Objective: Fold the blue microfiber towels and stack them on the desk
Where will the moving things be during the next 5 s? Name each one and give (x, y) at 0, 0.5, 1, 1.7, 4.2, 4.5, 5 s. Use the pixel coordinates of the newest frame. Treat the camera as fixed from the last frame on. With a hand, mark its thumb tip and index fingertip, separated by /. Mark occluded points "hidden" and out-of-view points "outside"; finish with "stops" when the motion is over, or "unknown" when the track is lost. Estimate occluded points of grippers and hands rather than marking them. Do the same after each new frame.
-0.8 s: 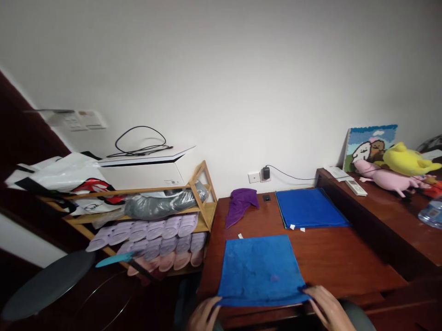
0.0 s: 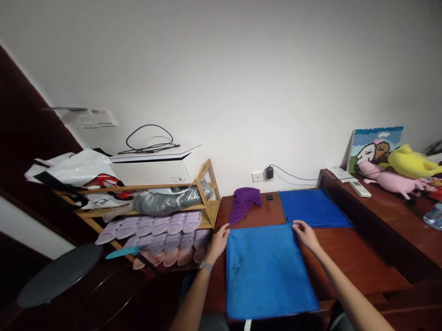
light blue microfiber towel: (267, 269) (264, 267) (264, 267) (264, 267) (276, 263) (315, 274) (316, 188)
left hand: (231, 230)/(232, 226) (240, 255)/(240, 244) (268, 230)/(273, 227) (257, 234)/(262, 229) unknown
right hand: (293, 225)/(293, 225) (284, 256)/(284, 245) (291, 233)/(286, 229) (292, 232)/(286, 229) (327, 290)/(316, 281) (366, 256)/(355, 248) (354, 173)/(350, 173)

